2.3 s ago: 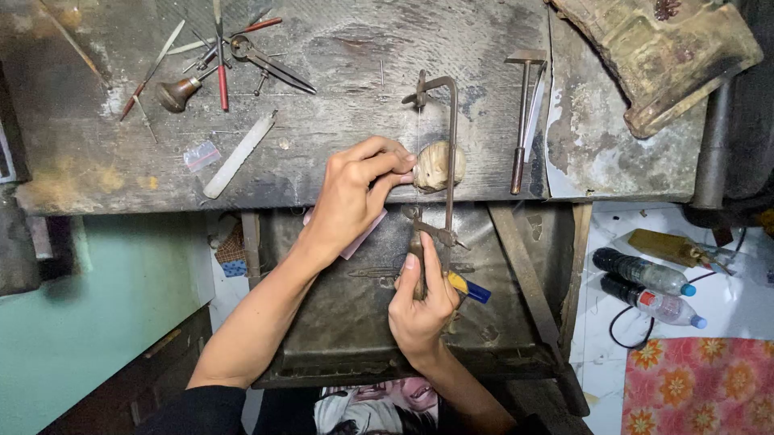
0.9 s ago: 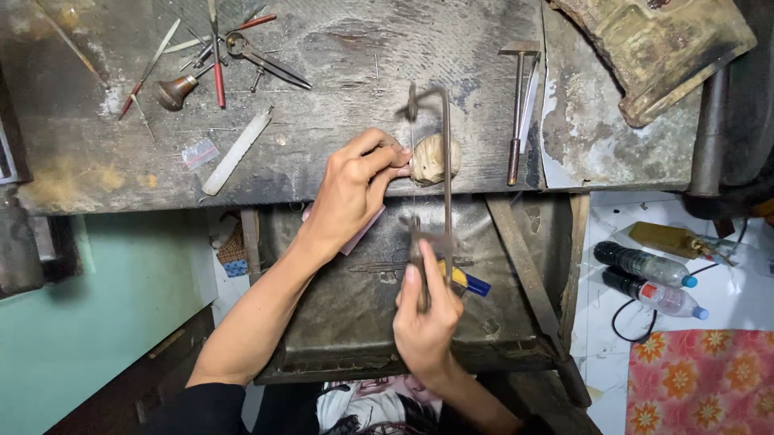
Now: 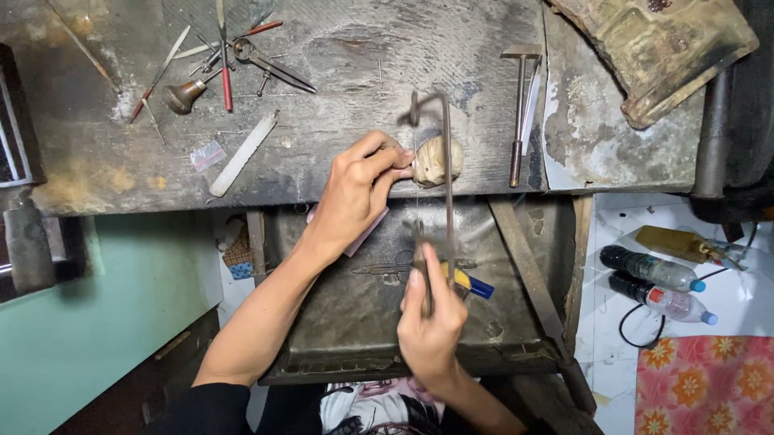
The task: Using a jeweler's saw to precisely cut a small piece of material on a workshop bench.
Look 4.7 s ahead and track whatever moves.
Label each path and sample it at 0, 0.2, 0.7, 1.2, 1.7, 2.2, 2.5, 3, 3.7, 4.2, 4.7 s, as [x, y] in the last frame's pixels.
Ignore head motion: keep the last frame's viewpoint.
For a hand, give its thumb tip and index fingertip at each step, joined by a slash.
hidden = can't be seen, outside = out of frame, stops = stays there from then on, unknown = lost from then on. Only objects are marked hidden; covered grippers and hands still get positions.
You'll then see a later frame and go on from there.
jeweler's saw: [449, 195] [449, 189] [447, 213] [450, 186] [450, 191] [448, 212] [447, 210] [450, 214] [447, 190] [445, 211] [446, 216]

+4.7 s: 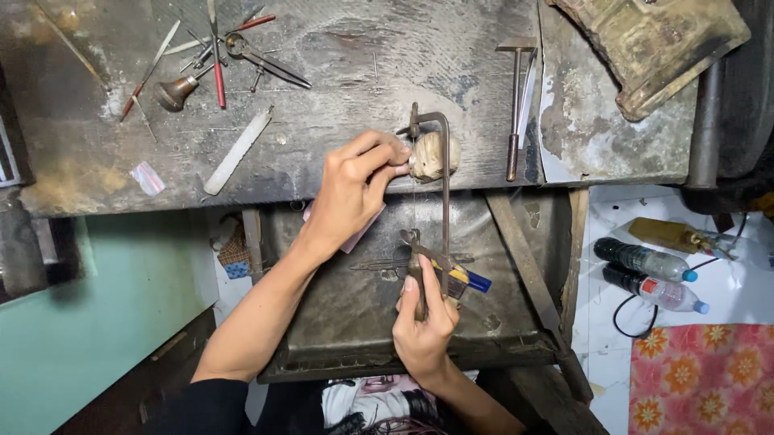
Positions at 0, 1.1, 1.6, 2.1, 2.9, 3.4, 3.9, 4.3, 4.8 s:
jeweler's saw: [445, 211] [446, 196] [449, 192] [445, 169] [449, 205] [446, 179] [448, 182] [450, 207] [446, 175]
right hand: [410, 282]/[422, 256] [411, 274]/[424, 247] [421, 275]/[431, 244] [418, 245]/[426, 215] [418, 281]/[430, 254] [415, 261]/[426, 232] [412, 263]/[423, 235] [414, 280]/[426, 253] [413, 254]/[426, 226]

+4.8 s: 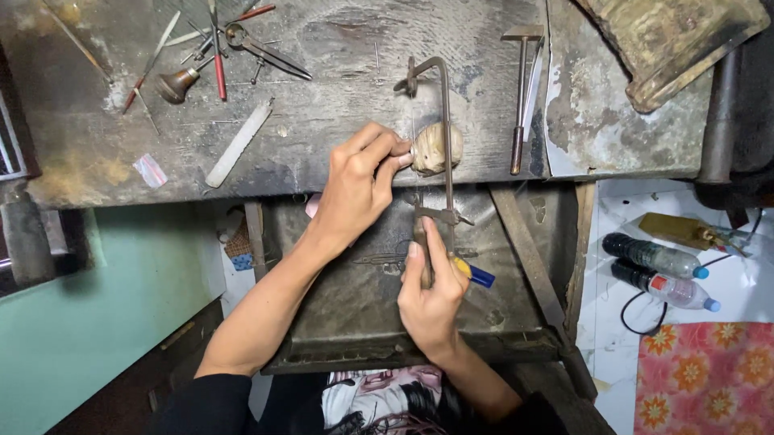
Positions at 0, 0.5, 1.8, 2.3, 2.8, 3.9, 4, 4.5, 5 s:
jeweler's saw: [449, 168] [447, 193] [527, 179] [577, 118] [580, 132] [591, 131] [593, 127] [548, 188] [531, 214]
small silver ring: [411, 152] [410, 152] [410, 154] [421, 169] [442, 203] [433, 196] [405, 170] [385, 154] [385, 154]
left hand: [404, 151]/[402, 157] [403, 151]/[401, 159] [413, 161]/[404, 158] [414, 179]/[412, 139] [431, 208]/[447, 182] [428, 203]/[437, 187] [402, 181]/[412, 168] [405, 206]/[406, 183] [417, 247]/[435, 222]
right hand: [414, 248]/[428, 220] [412, 265]/[426, 242] [457, 256]/[474, 234] [478, 205]/[500, 178] [453, 211]/[489, 184] [461, 212]/[508, 179] [467, 211]/[508, 182] [457, 281]/[479, 254] [477, 302]/[515, 248]

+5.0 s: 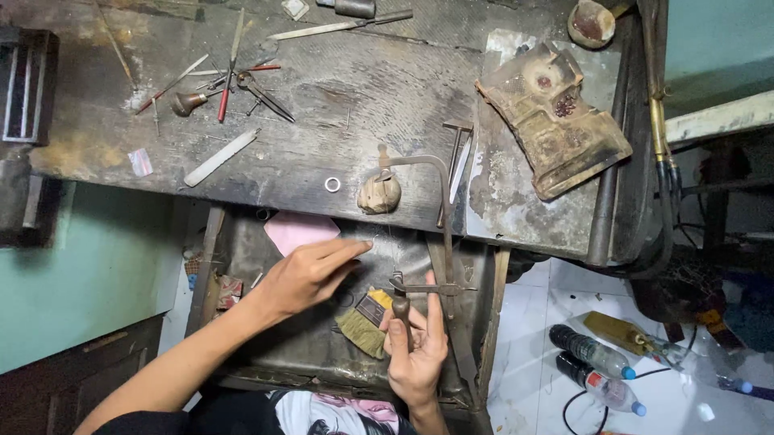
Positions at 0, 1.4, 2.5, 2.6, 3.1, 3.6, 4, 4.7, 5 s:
jeweler's saw: [446, 248] [375, 258] [451, 239] [442, 234] [398, 219] [388, 205] [385, 203] [382, 201] [381, 208]
small silver ring: [333, 185] [333, 185] [357, 183] stops
white wax stick: [221, 158] [317, 276] [213, 142] stops
left hand: [351, 268]/[367, 247] [319, 271]/[333, 267] [359, 189]/[360, 177] [358, 188]/[359, 178] [356, 184]/[355, 176] [358, 186]/[355, 179] [354, 183]/[355, 180] [348, 179]/[347, 189] [346, 181]/[344, 187]
right hand: [395, 319]/[434, 277] [359, 320]/[376, 295] [404, 304]/[434, 275] [397, 303]/[429, 270] [379, 278]/[389, 259] [373, 265]/[380, 247] [371, 262]/[377, 244] [367, 257]/[372, 240] [368, 266]/[374, 250]

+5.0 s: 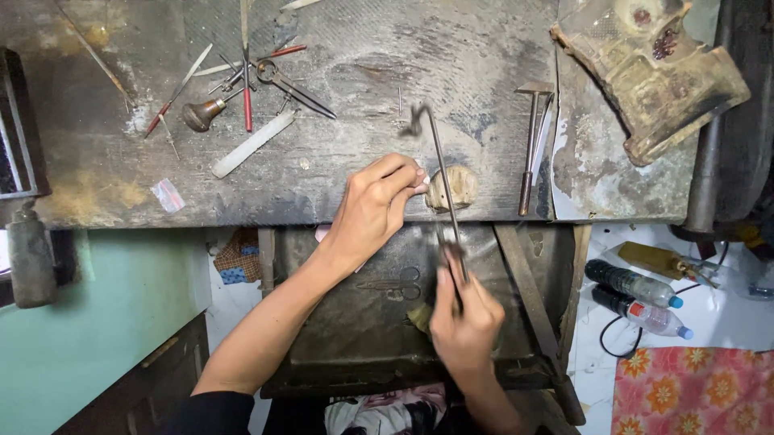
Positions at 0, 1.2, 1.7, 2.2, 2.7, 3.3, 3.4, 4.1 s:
right hand: [441, 274]/[446, 256] [444, 290]/[446, 268] [442, 264]/[447, 239] [442, 283]/[446, 258] [448, 284]/[455, 261] [441, 270]/[446, 247] [441, 269]/[445, 244] [446, 290]/[452, 263]

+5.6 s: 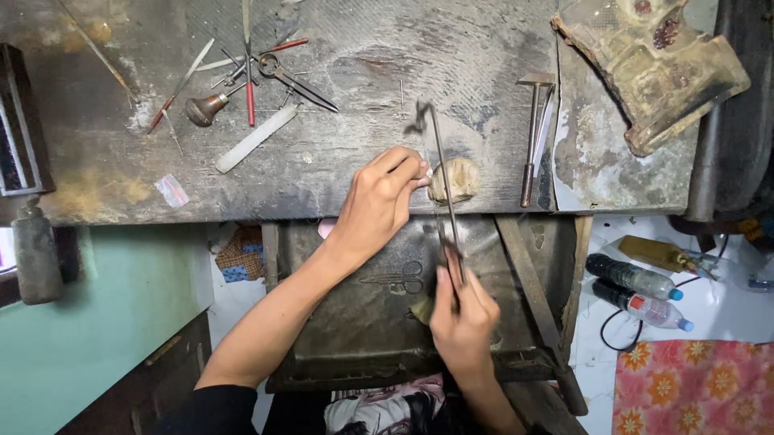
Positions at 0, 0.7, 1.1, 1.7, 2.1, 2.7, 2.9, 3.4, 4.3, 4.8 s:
jeweler's saw: [450, 204] [456, 189] [451, 190] [449, 191] [460, 216] [450, 197] [451, 188] [464, 195] [449, 193] [453, 198]
right hand: [439, 274]/[443, 254] [444, 264]/[449, 239] [442, 261]/[446, 238] [439, 262]/[444, 241] [447, 281]/[450, 259] [442, 268]/[445, 245] [440, 256]/[447, 233] [451, 270]/[457, 245] [441, 265]/[443, 257] [444, 270]/[450, 248]

